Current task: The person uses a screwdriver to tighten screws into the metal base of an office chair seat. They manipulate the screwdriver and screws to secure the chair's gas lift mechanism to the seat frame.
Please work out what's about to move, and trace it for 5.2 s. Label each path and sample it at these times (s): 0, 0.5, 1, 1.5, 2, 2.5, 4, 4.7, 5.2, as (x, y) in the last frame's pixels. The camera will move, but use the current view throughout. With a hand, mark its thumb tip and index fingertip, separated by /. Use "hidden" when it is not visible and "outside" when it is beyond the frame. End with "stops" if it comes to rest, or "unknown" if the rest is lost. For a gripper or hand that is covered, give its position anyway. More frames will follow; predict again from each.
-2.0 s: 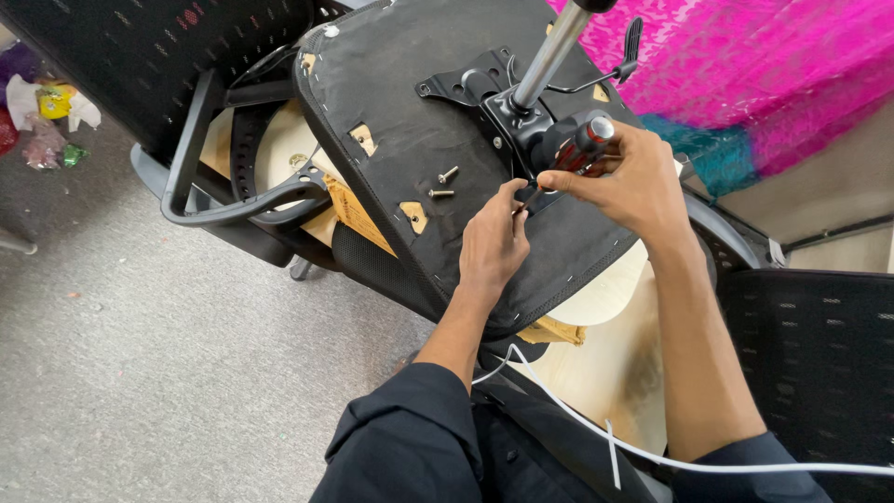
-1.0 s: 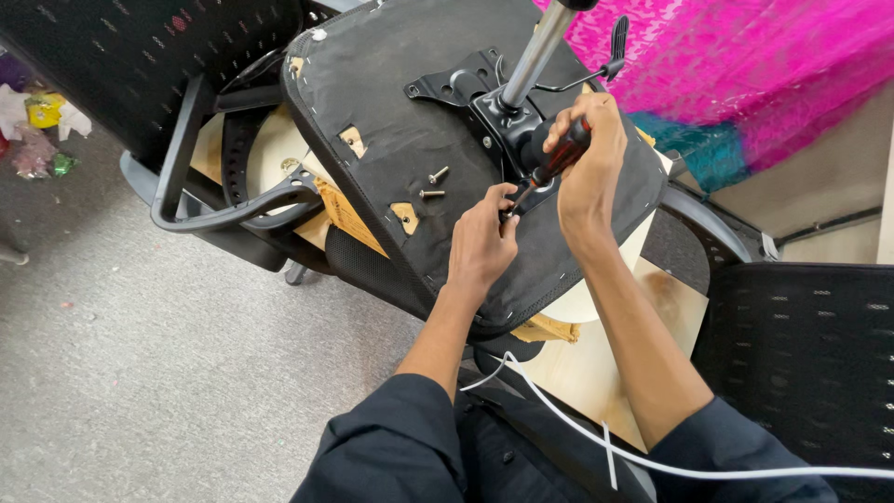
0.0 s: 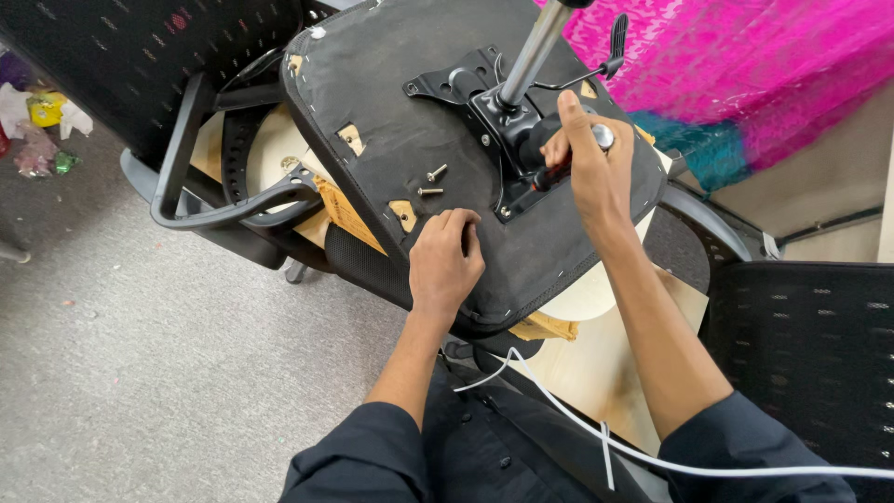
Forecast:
right hand: (571, 93)/(560, 159) (598, 91)/(565, 136) (597, 100)/(557, 120) (529, 129)/(541, 110) (546, 123)/(573, 147) (553, 182)/(532, 157) (562, 177)/(550, 164) (575, 165)/(539, 159) (560, 185)/(553, 170)

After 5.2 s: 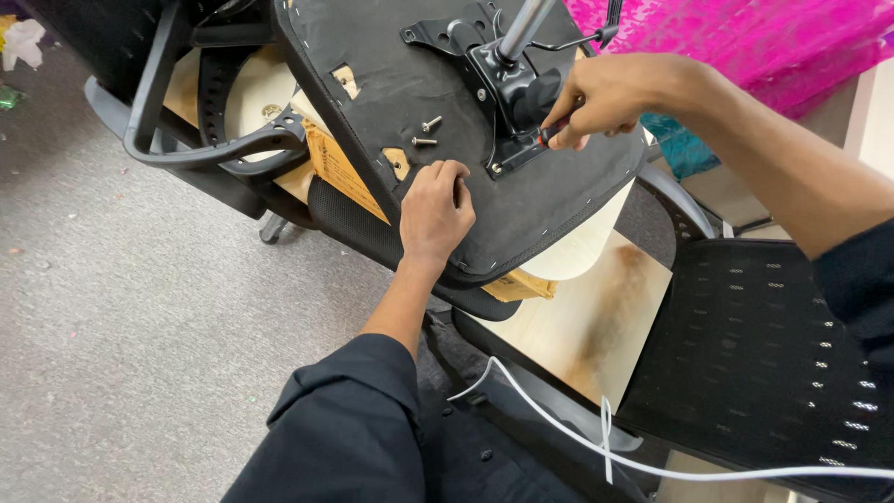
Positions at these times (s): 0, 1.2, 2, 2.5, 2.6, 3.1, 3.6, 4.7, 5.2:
red and black screwdriver: (545, 137) (538, 139) (526, 132) (447, 142) (441, 139) (444, 146) stops
silver screw: (425, 141) (425, 141) (423, 152) (414, 163) (412, 165) (401, 177) (400, 175) stops
left hand: (459, 183)/(462, 175) (455, 187)/(457, 179) (419, 154)/(414, 151) (385, 168)/(385, 137) (388, 170)/(389, 135) (389, 182)/(408, 140) (401, 181)/(406, 138) (396, 173)/(394, 165) (396, 180)/(398, 165)
right hand: (560, 147)/(552, 132) (554, 142)/(541, 131) (538, 140)/(549, 157) (422, 178)/(449, 186) (422, 177)/(428, 175) (423, 183)/(436, 184) stops

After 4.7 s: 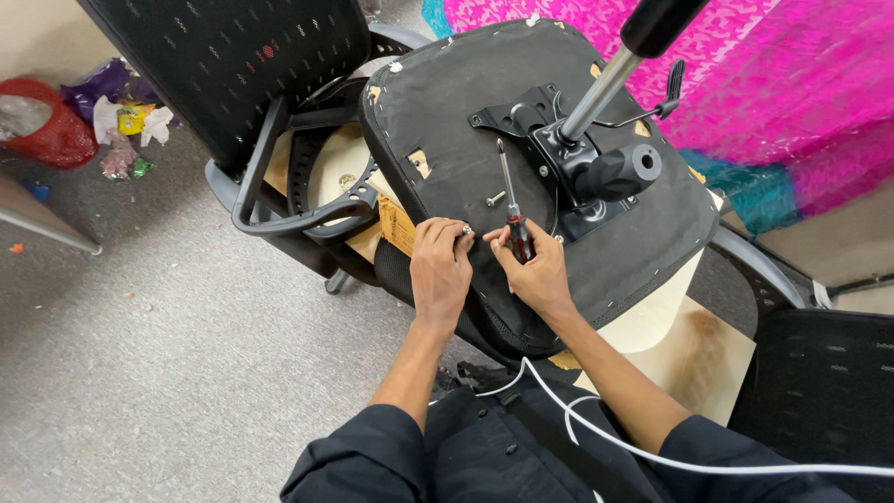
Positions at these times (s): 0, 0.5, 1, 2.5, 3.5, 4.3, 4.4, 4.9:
red and black screwdriver: (513, 211) (512, 210) (514, 211) (512, 213) (515, 211) (514, 208) (514, 207) (517, 186)
left hand: (466, 236)/(464, 230) (466, 242)/(468, 229) (475, 237)/(471, 231) (469, 240)/(474, 205) (470, 238)/(472, 211) (470, 239)/(468, 201) (474, 239)/(458, 196) (470, 236)/(460, 200)
right hand: (495, 243)/(504, 246) (494, 242)/(503, 245) (496, 245)/(504, 247) (496, 246)/(502, 247) (497, 242)/(505, 244) (498, 242)/(504, 243) (498, 242)/(504, 244) (525, 228)/(530, 191)

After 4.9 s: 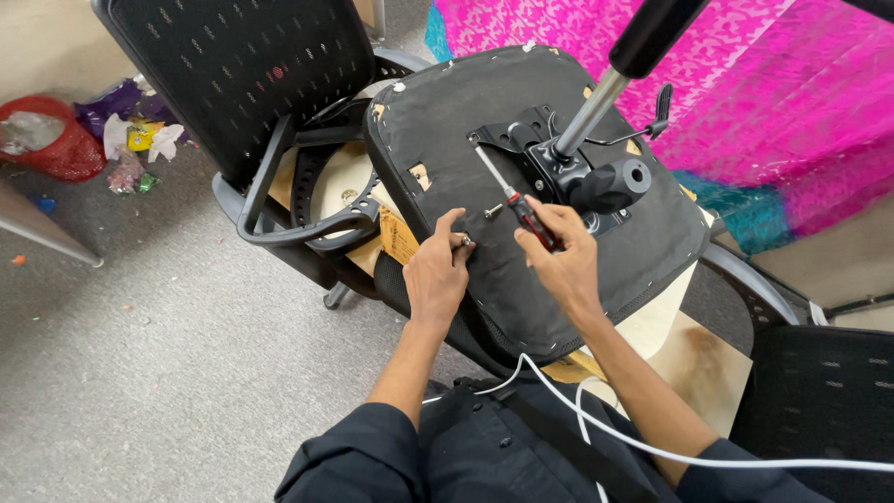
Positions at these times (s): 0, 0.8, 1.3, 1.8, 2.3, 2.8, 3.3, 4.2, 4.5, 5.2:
red and black screwdriver: (514, 198) (510, 180) (496, 181) (503, 187) (510, 184) (508, 180) (500, 179) (498, 190) stops
left hand: (468, 246)/(459, 211) (471, 246)/(460, 237) (469, 247)/(458, 238) (483, 245)/(466, 227) (490, 229)/(480, 221) (498, 228)/(472, 187) (492, 211)/(484, 179) stops
right hand: (521, 238)/(527, 204) (505, 179)/(518, 147) (486, 186)/(502, 160) (469, 193)/(525, 184) (482, 195)/(504, 155) (484, 204)/(503, 173) (486, 197)/(496, 150) (483, 212)/(500, 170) (485, 208)/(500, 160) (487, 206)/(493, 155)

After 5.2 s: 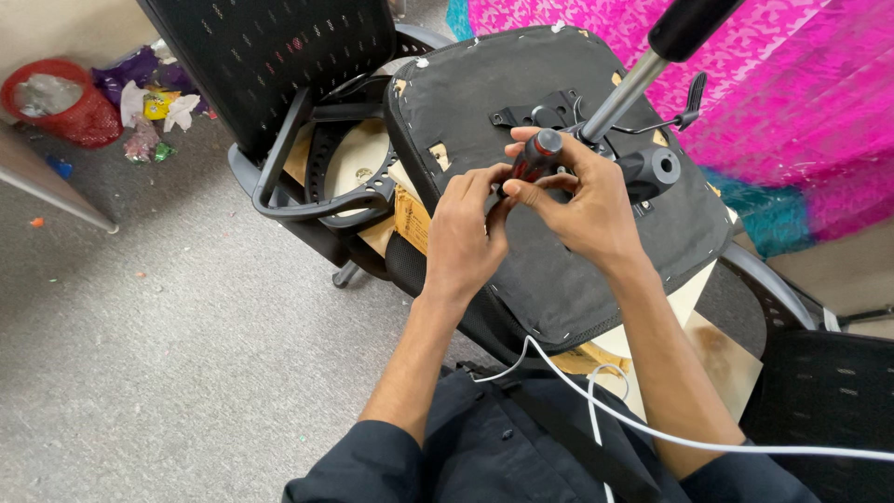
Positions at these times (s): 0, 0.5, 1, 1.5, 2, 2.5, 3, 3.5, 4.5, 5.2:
right hand: (507, 190)/(517, 137) (503, 190)/(523, 153) (502, 191)/(528, 156) (506, 186)/(536, 157) (515, 183)/(529, 146) (515, 185)/(539, 145) (505, 184)/(536, 158) (505, 189)/(537, 164) (512, 185)/(515, 137) (502, 191)/(513, 149)

